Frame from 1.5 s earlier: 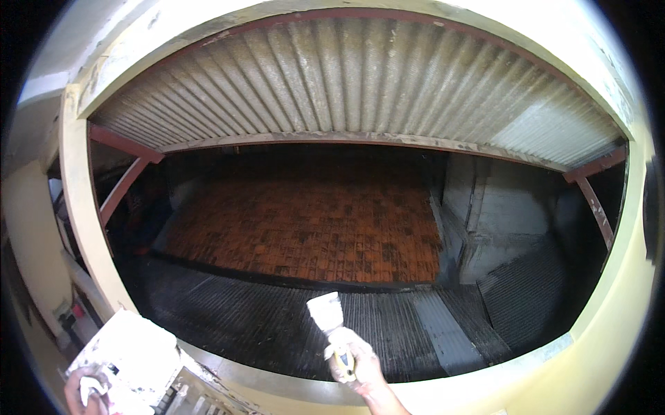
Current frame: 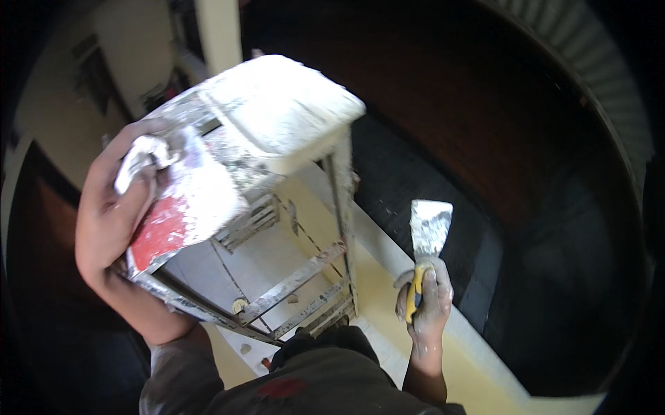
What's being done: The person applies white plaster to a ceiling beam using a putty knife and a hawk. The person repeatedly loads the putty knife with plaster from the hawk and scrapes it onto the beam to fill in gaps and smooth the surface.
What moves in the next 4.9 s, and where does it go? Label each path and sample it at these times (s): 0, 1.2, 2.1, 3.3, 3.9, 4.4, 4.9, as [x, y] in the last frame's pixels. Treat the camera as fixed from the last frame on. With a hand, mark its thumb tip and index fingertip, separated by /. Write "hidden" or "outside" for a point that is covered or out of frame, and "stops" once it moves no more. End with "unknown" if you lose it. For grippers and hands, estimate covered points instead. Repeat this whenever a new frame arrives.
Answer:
yellow-handled putty knife: [425, 257] [390, 281] [353, 229] [381, 208] [302, 35] [196, 66] [199, 63]
crumpled white plaster bag: [143, 160] [175, 149] hidden [135, 186] [97, 74] [95, 64] [104, 57]
left hand: [148, 174]/[164, 130] [182, 188]/[212, 124] [161, 203]/[171, 160] [136, 189]/[135, 175] [86, 57]/[123, 59] [105, 46]/[113, 49] [115, 41]/[124, 42]
right hand: [432, 271]/[416, 267] [408, 252]/[401, 246] [343, 245]/[349, 236] [372, 215]/[363, 221] [319, 26]/[311, 56] [211, 48]/[203, 82] [213, 45]/[202, 79]

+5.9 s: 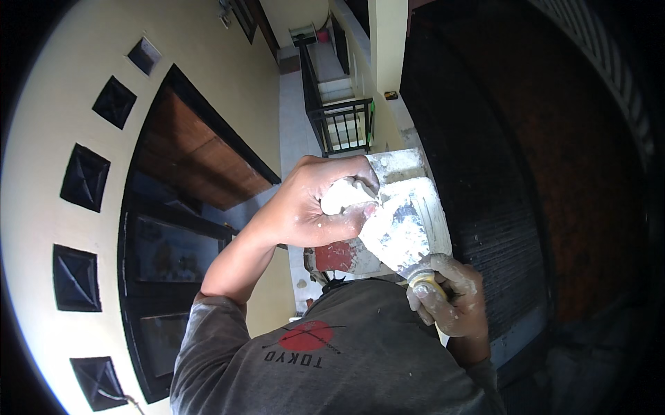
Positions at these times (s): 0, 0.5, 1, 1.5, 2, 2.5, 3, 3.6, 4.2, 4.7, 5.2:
yellow-handled putty knife: [415, 270] [544, 243] hidden hidden hidden hidden hidden hidden hidden hidden [562, 327]
crumpled white plaster bag: [347, 196] [313, 185] hidden hidden hidden hidden hidden hidden hidden hidden hidden
left hand: [366, 211]/[362, 198] [313, 173]/[322, 153] [331, 212]/[334, 201] [331, 209]/[335, 201] [326, 207]/[334, 201] [324, 208]/[330, 208] [325, 210]/[332, 208] [322, 223]/[327, 210] [324, 211]/[328, 204] [325, 219]/[327, 208] [312, 208]/[318, 201]
right hand: [418, 293]/[412, 276] [545, 264]/[536, 252] unknown

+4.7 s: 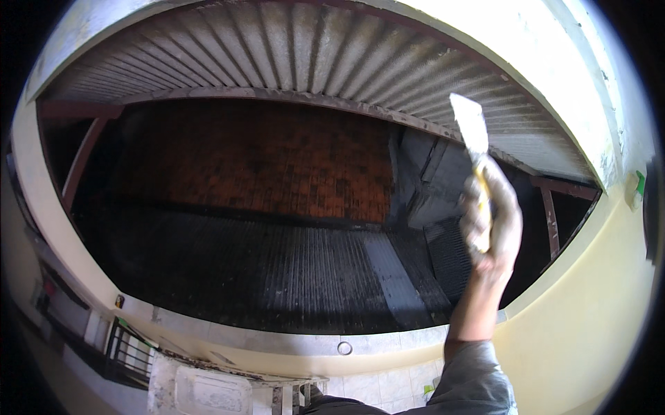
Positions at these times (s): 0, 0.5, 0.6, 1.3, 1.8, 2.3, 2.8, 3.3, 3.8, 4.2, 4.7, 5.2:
yellow-handled putty knife: [479, 164] [357, 276] [379, 238] [441, 51] [439, 24] [448, 59] [429, 65] [435, 76] [336, 235] [303, 281] [273, 317] [293, 321]
right hand: [497, 172]/[479, 163] [370, 278]/[356, 273] [391, 243]/[376, 236] [445, 44]/[441, 40] [436, 10]/[437, 11] [436, 50]/[435, 53] [407, 57]/[405, 55] [412, 73]/[410, 72] [334, 240]/[329, 237] [306, 283]/[302, 283] [281, 315]/[269, 315] [303, 318]/[289, 324]

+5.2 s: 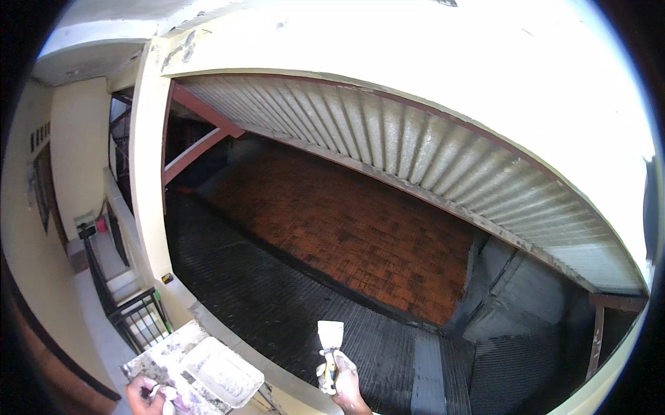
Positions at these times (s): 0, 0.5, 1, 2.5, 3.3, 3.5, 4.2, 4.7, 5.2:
yellow-handled putty knife: [329, 354] [308, 335] [253, 298] [247, 355] [237, 372] [236, 371] hidden hidden hidden
crumpled white plaster bag: [164, 396] [163, 408] [164, 402] [158, 402] [166, 381] [173, 380] [224, 362] [231, 354] [226, 352]
left hand: [159, 391]/[156, 387] [159, 396]/[152, 394] [158, 393]/[154, 392] [141, 389]/[146, 379] [160, 382]/[161, 368] [167, 382]/[170, 370] [209, 380]/[211, 356] [210, 369]/[207, 363] [218, 363]/[208, 349]
right hand: [339, 355]/[324, 355] [320, 334]/[304, 337] [266, 294]/[248, 302] [258, 357]/[253, 352] [257, 377]/[240, 359] [247, 366]/[230, 343] [239, 350]/[231, 344] [242, 333]/[239, 331] [231, 332]/[236, 340]

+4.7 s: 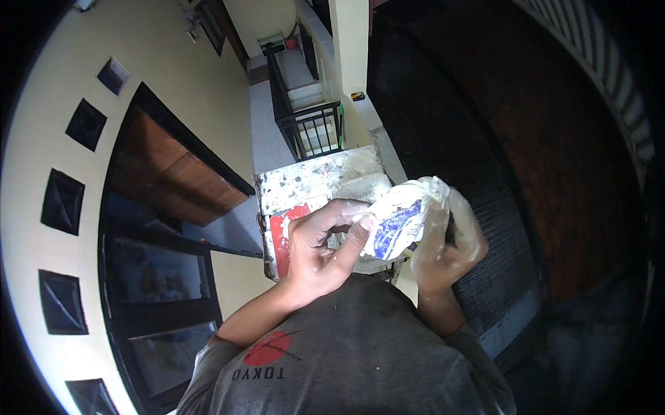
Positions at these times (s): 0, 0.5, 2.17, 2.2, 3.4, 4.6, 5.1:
yellow-handled putty knife: hidden hidden hidden hidden [389, 234] [421, 233] [379, 214]
red plaster-covered hawk: [289, 230] [289, 230] [289, 230] [289, 230] [289, 230] [276, 228] [262, 215]
crumpled white plaster bag: [401, 218] [398, 213] [401, 186] [404, 190] [289, 207] [234, 208] [262, 169]
left hand: [361, 223]/[362, 212] [377, 222]/[376, 199] [396, 222]/[397, 186] [396, 229]/[401, 187] [281, 209]/[278, 196] [260, 230]/[253, 200] [286, 186]/[278, 158]
right hand: [433, 199]/[430, 194] [420, 190]/[419, 203] [400, 203]/[418, 188] [401, 203]/[422, 187] [409, 256]/[420, 236] [411, 261]/[419, 242] [357, 250]/[359, 219]

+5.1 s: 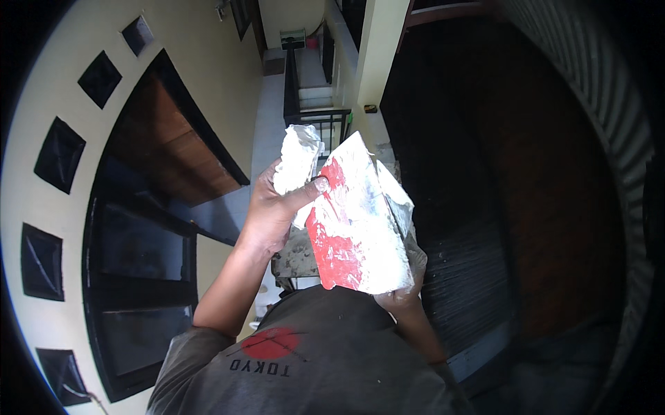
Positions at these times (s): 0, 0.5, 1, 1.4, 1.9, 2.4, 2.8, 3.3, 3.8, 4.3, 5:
yellow-handled putty knife: [403, 230] [398, 263] [444, 252] [442, 239] [454, 243] [462, 254] [446, 270] [432, 276] [439, 275] [416, 307] [424, 300]
red plaster-covered hawk: [356, 220] [357, 182] [429, 155] [532, 225] [359, 187] [320, 185] [300, 198] [315, 194] [323, 173] [344, 197] [356, 196]
crumpled white plaster bag: [297, 166] [284, 129] [258, 130] [293, 156] [248, 149] [233, 164] [247, 151] [258, 153] [269, 154] [279, 156] [292, 171]
left hand: [320, 188]/[314, 158] [319, 153]/[304, 122] [305, 144]/[276, 115] [331, 170]/[305, 126] [278, 160]/[262, 143] [254, 174]/[247, 159] [246, 177]/[263, 173] [263, 166]/[280, 168] [272, 159]/[287, 160] [279, 176]/[291, 175] [295, 178]/[305, 175]
right hand: [377, 261]/[384, 232] [388, 268]/[389, 253] [441, 286]/[451, 260] [435, 275]/[444, 251] [450, 272]/[464, 245] [454, 275]/[471, 257] [437, 289]/[451, 274] [431, 292]/[441, 276] [430, 288]/[440, 276] [396, 316]/[405, 305] [400, 312]/[410, 288]

